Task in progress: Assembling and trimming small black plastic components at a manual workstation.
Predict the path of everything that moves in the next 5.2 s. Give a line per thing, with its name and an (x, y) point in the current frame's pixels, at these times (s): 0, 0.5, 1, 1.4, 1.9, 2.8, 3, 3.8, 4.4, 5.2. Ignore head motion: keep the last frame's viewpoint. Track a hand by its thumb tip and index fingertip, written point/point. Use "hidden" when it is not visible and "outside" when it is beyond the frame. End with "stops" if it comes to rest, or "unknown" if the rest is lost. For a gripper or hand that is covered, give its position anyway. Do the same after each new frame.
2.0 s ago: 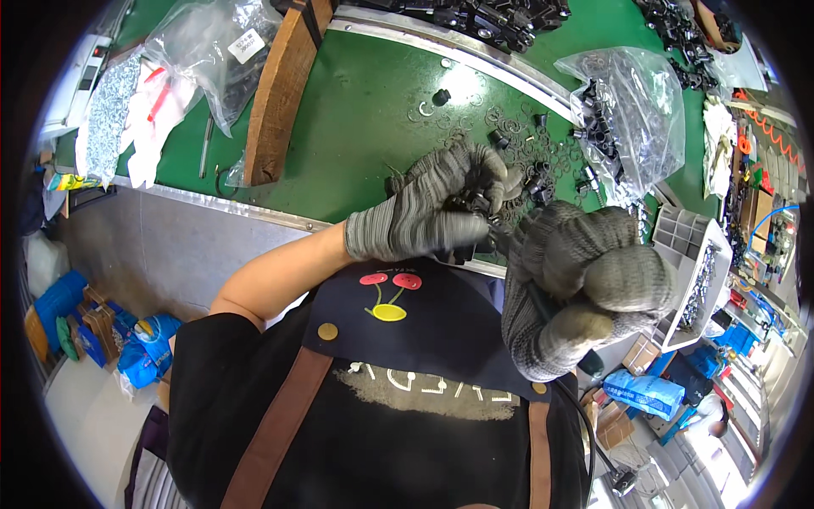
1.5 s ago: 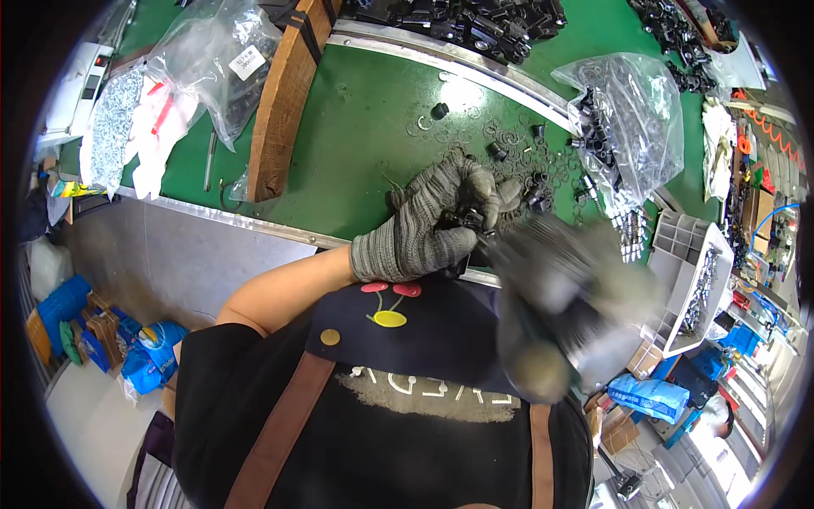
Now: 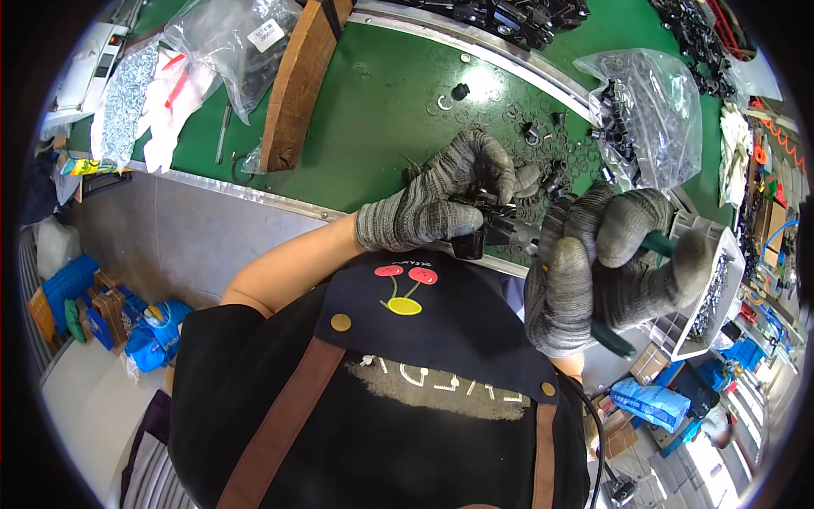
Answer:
green-handled pliers: (570, 257) (550, 224) (622, 201) (589, 201) (595, 165) (600, 225) (669, 230) (645, 169) (672, 195) (609, 229)
black plastic latch assembly: (473, 225) (481, 219) outside hidden hidden hidden hidden hidden hidden hidden
black plastic latch assembly: hidden hidden hidden hidden (539, 20) (501, 217) (495, 210) (490, 200) (493, 207) (492, 218)
left hand: (486, 224)/(508, 168) (488, 243)/(509, 193) outside (545, 34)/outside (561, 18)/outside (527, 182)/(534, 184) (520, 184)/(527, 184) (502, 160)/(507, 165) (510, 158)/(531, 154) (521, 195)/(530, 154)
right hand: (546, 238)/(706, 237) (526, 201)/(536, 168) (593, 175)/(607, 139) (579, 199)/(592, 180) (608, 176)/(606, 159) (555, 249)/(639, 162) (691, 258)/(723, 200) (648, 177)/(672, 143) (721, 213)/(738, 175) (655, 238)/(665, 129)

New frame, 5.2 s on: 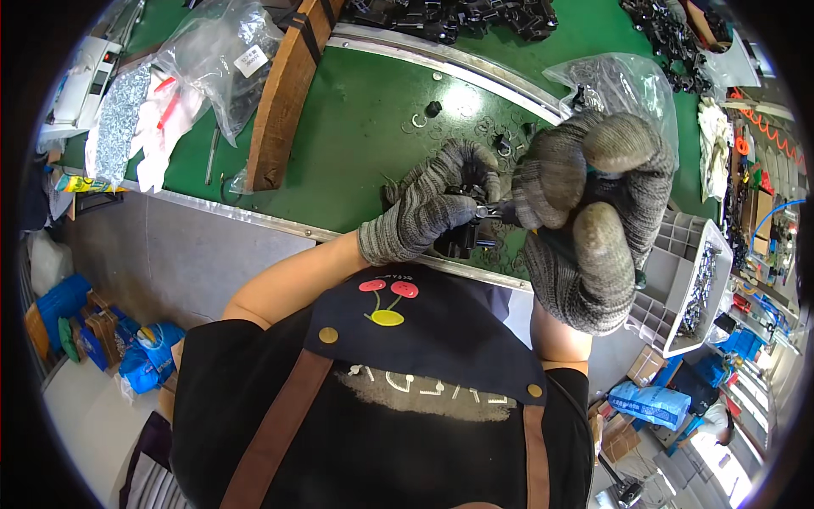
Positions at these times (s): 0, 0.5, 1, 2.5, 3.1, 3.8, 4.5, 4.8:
green-handled pliers: (553, 219) (541, 222) (585, 227) (527, 231) (512, 207) (547, 186) (541, 231) (534, 248)
black plastic latch assembly: (463, 227) (463, 229) (445, 221) (461, 229) (464, 226) (463, 230) stops
left hand: (488, 203)/(497, 164) (477, 216)/(493, 174) (465, 213)/(471, 152) (481, 212)/(497, 182) (485, 204)/(500, 176) (488, 219)/(503, 173) (486, 222)/(497, 171) (485, 231)/(501, 178)
right hand: (596, 220)/(605, 120) (550, 295)/(577, 178) (524, 279)/(564, 175) (560, 313)/(532, 229) (610, 274)/(564, 117) (648, 131)/(583, 55) (634, 297)/(627, 181) (584, 279)/(582, 202)

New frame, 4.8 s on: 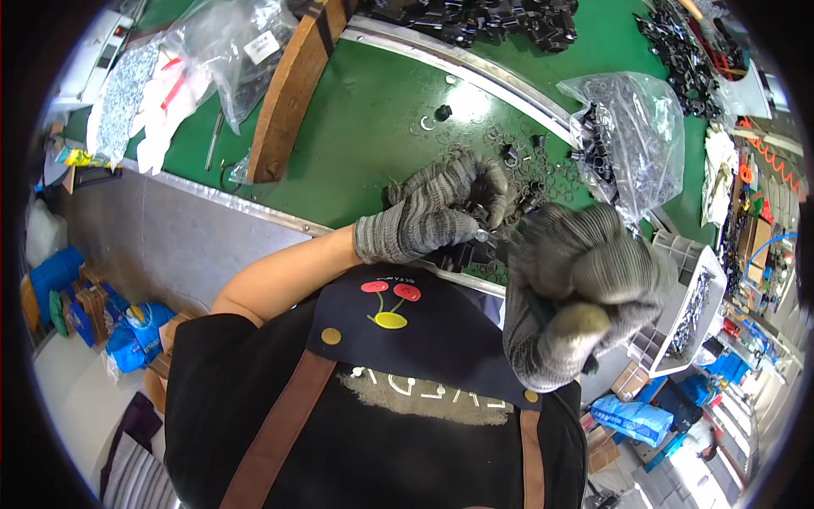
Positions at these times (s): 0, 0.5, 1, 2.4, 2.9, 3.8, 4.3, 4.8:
green-handled pliers: (541, 274) (537, 246) (553, 165) (552, 252) (581, 267) (528, 252) (542, 258) (534, 287)
left hand: (486, 242)/(506, 190) (477, 230)/(494, 170) (468, 200)/(492, 186) (476, 230)/(484, 200) (484, 252)/(483, 203) (479, 279)/(498, 211) (482, 277)/(498, 213) (493, 278)/(506, 227)
right hand: (588, 312)/(593, 230) (469, 235)/(498, 181) (544, 151)/(549, 143) (525, 222)/(577, 189) (574, 250)/(698, 219) (485, 242)/(500, 223) (505, 241)/(515, 222) (564, 293)/(676, 286)

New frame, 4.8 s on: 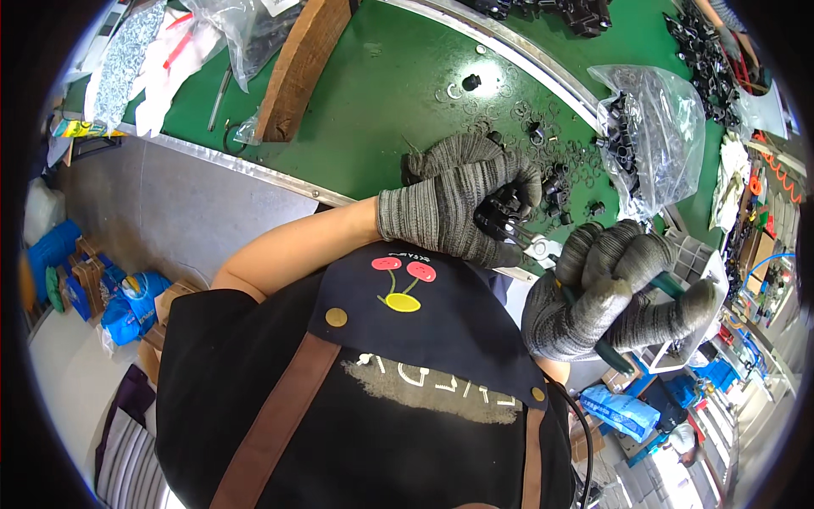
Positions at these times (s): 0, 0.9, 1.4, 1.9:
green-handled pliers: (579, 274) (580, 222) (598, 218) (585, 227)
black plastic latch assembly: (501, 214) outside hidden hidden
right hand: (611, 283)/(714, 289) (612, 182)/(627, 158) (597, 184)/(608, 164) (563, 215)/(577, 194)

